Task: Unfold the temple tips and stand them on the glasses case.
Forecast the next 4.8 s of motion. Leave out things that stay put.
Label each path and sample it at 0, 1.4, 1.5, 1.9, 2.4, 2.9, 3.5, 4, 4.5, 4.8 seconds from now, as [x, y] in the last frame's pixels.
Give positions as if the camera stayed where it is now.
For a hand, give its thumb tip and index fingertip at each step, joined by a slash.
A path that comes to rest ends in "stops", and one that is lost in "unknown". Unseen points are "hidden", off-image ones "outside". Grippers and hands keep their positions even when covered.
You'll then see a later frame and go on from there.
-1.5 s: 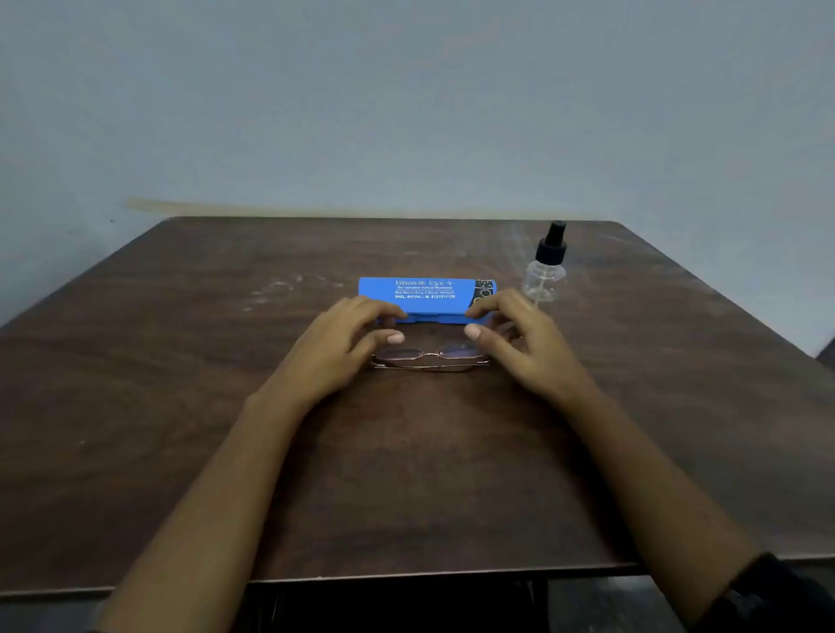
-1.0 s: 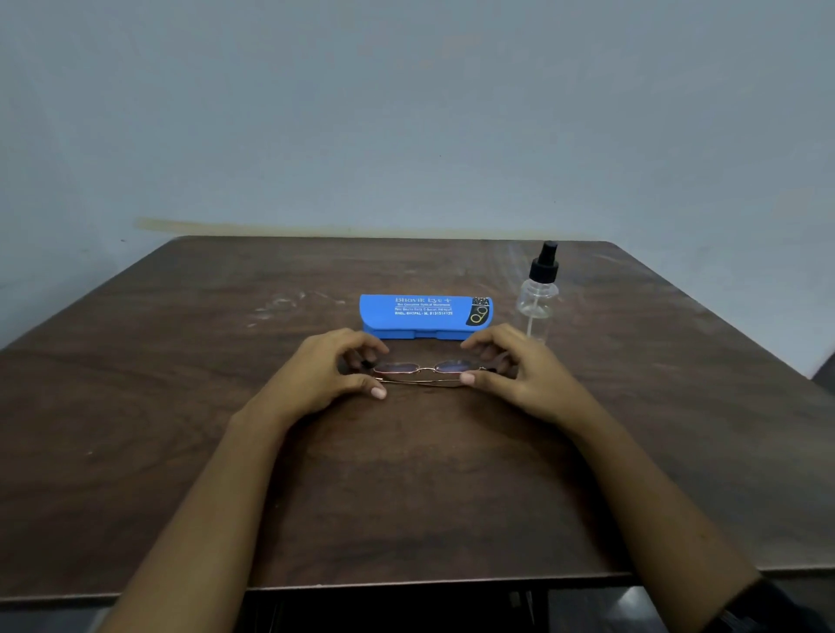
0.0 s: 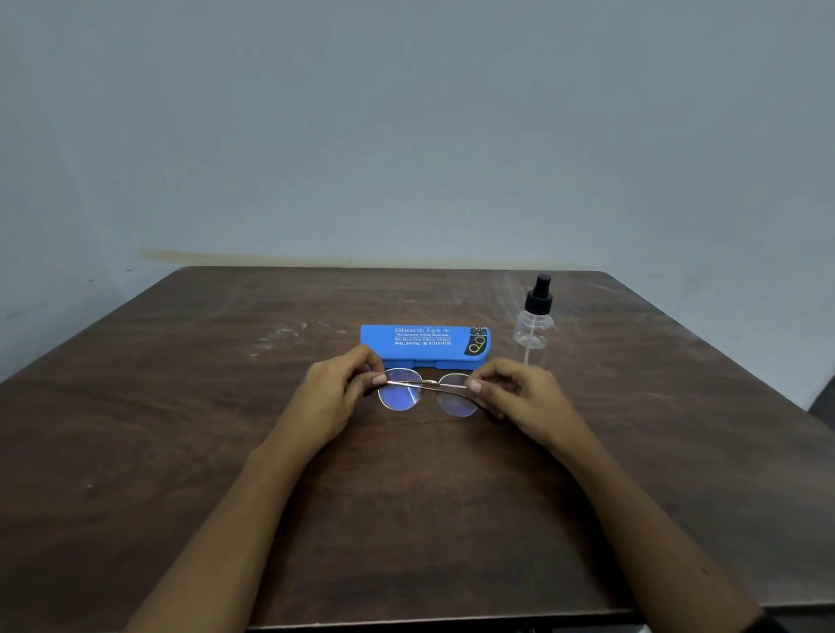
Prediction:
right hand: [469, 384]/[467, 388] [475, 390]/[469, 393] [475, 390]/[469, 391] [471, 389]/[469, 388] [481, 377]/[471, 372] [478, 372]/[474, 366] [490, 370]/[495, 372] [489, 371]/[493, 370] stops

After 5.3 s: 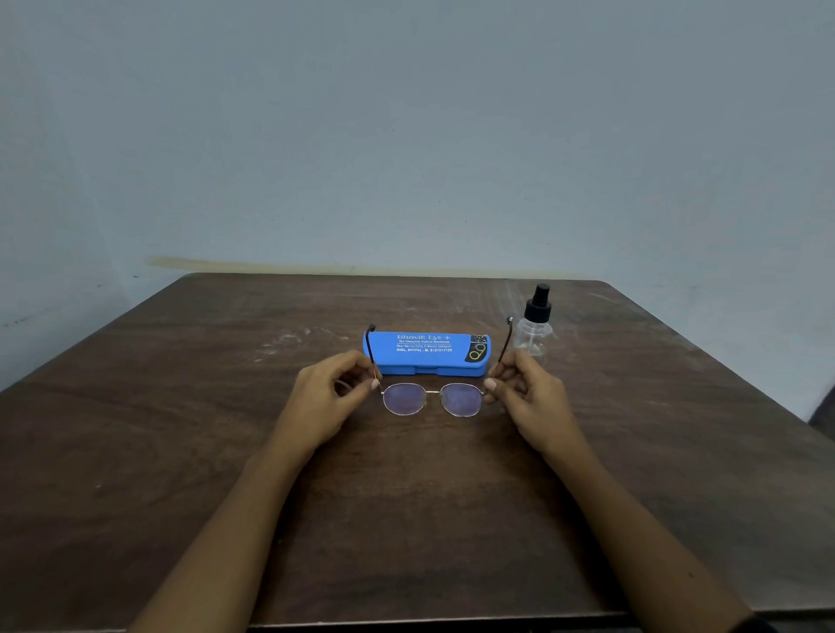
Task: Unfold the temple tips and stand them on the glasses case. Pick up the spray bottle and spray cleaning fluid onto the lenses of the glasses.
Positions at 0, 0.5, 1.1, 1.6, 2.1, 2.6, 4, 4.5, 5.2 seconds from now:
wire-frame eyeglasses: [433, 395] [431, 396] [434, 392] [438, 387] [437, 384] [436, 385] [418, 363] stops
clear spray bottle with black nozzle: [532, 335] [532, 335] [532, 335] [532, 335] [532, 335] [532, 335] [442, 421] [444, 419] [460, 415]
left hand: [374, 379]/[382, 379] [373, 379]/[378, 377] [376, 381]/[384, 366] [382, 380]/[387, 359] [377, 377]/[385, 363] [378, 375]/[387, 366] [371, 358]/[371, 347] [364, 360]/[365, 346] [363, 359]/[364, 346]
right hand: [489, 381]/[492, 376] [488, 382]/[491, 376] [490, 377]/[495, 373] [495, 371]/[500, 369] [535, 348]/[540, 330] [500, 346]/[552, 278] [412, 400]/[400, 339] [411, 404]/[399, 331] [432, 398]/[437, 314]

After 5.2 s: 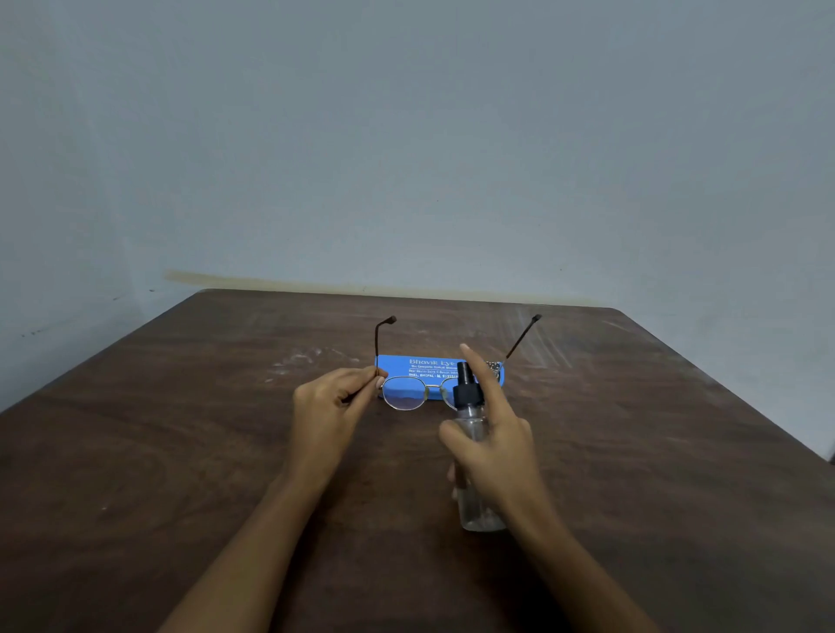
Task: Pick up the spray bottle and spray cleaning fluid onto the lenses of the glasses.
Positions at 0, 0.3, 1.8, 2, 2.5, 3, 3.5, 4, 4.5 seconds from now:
wire-frame eyeglasses: [433, 389] [433, 387] [435, 388] [425, 372] [414, 342] [413, 348] [413, 348] [412, 350] [421, 359]
clear spray bottle with black nozzle: [475, 448] [506, 443] [505, 446] [494, 447] [444, 419] [437, 431] [441, 435] [448, 432] [487, 420]
left hand: [376, 384]/[378, 371] [376, 385]/[378, 371] [375, 380]/[377, 364] [368, 371]/[371, 359] [358, 369]/[369, 367] [359, 377]/[370, 374] [360, 378]/[370, 376] [360, 379]/[370, 377] [375, 381]/[374, 380]
right hand: [447, 428]/[454, 343] [480, 425]/[477, 341] [477, 429]/[467, 352] [463, 427]/[465, 351] [413, 405]/[416, 333] [407, 418]/[405, 357] [412, 425]/[408, 348] [421, 420]/[421, 342] [464, 401]/[468, 337]

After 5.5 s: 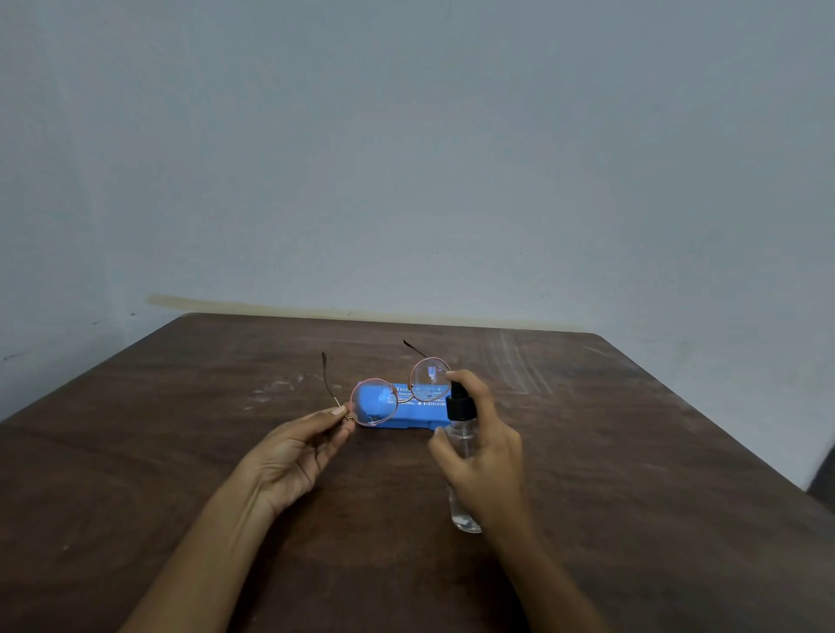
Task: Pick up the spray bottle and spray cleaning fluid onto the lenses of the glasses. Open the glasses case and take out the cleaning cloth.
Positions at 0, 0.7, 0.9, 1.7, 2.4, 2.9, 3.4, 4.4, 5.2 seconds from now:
wire-frame eyeglasses: [402, 393] [402, 394] [403, 394] [411, 405] [420, 421] [424, 427] [424, 436] [425, 431] [425, 439]
clear spray bottle with black nozzle: [463, 456] [464, 457] [466, 453] [517, 406] [547, 405] [546, 398] stops
left hand: [343, 413]/[352, 414] [350, 417]/[351, 414] [343, 413]/[353, 414] [352, 417]/[364, 413] [361, 415]/[376, 404] [365, 415]/[378, 400] [362, 418]/[372, 394] [366, 449]/[381, 430] [353, 434]/[380, 432]
right hand: [441, 436]/[441, 376] [441, 438]/[442, 376] [443, 433]/[447, 363] [497, 396]/[530, 363] [524, 400]/[557, 366] [549, 387]/[577, 359] [486, 429]/[479, 417] [489, 443]/[479, 437] [484, 450]/[482, 442]

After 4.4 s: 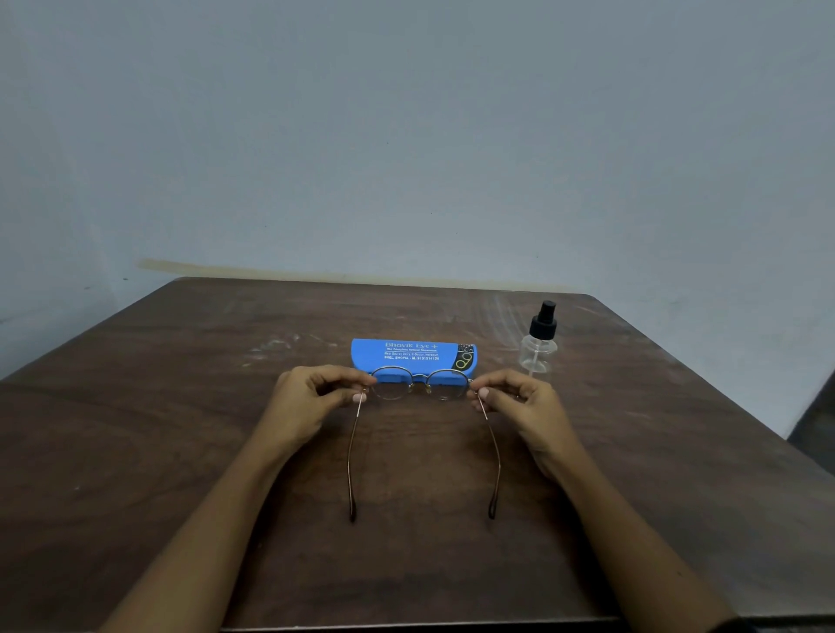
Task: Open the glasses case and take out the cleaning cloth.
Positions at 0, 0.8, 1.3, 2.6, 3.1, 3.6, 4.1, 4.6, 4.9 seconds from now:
blue glasses case: [414, 362] [414, 362] [414, 362] [405, 344] stops
left hand: [361, 398]/[375, 380] [348, 384]/[374, 382] [329, 354]/[336, 333] [383, 351]/[360, 311] [381, 358]/[363, 313] [381, 359]/[358, 312] [380, 362]/[365, 314] [380, 360]/[358, 310] [377, 361]/[357, 312]
right hand: [480, 393]/[470, 386] [474, 398]/[473, 391] [491, 357]/[466, 341] [413, 355]/[410, 319] [415, 354]/[404, 318] [416, 355]/[405, 318] [415, 346]/[408, 319] [424, 310]/[431, 305] [445, 305]/[448, 298]

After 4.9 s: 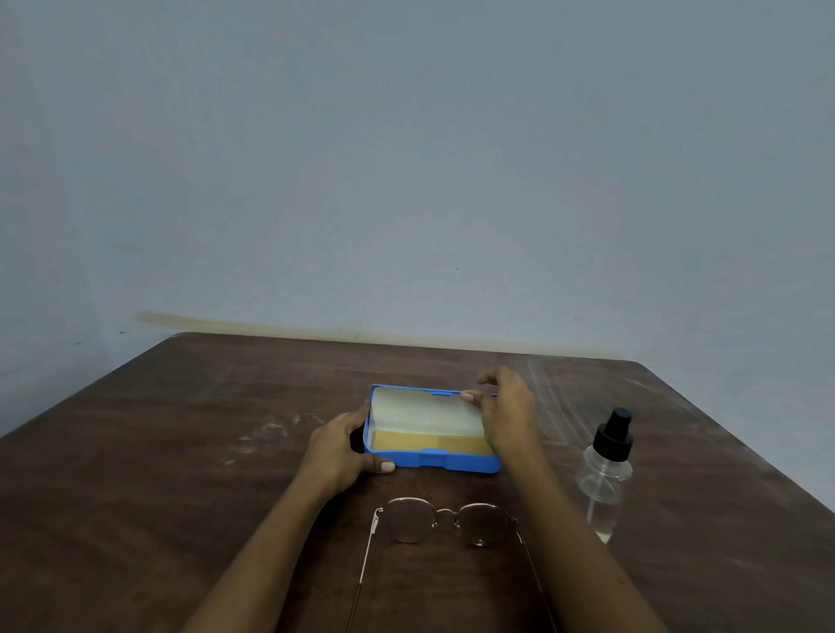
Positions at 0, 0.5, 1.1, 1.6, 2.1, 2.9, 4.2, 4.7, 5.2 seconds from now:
yellow cleaning cloth: [431, 442] [431, 442] [431, 442] [431, 442] [431, 442] [437, 451] [442, 433] [438, 435] [435, 411]
left hand: [391, 461]/[369, 394] [389, 460]/[368, 394] [392, 467]/[370, 402] [400, 451]/[386, 415] [399, 451]/[392, 418] [399, 453]/[393, 417] [400, 447]/[398, 408] [427, 453]/[422, 413] [406, 399]/[408, 387]
right hand: [477, 390]/[479, 380] [460, 379]/[478, 385] [487, 426]/[503, 416] [488, 433]/[482, 427] [491, 431]/[484, 428] [478, 431]/[477, 437] [447, 439]/[439, 398] [440, 415]/[436, 408] [456, 403]/[447, 390]

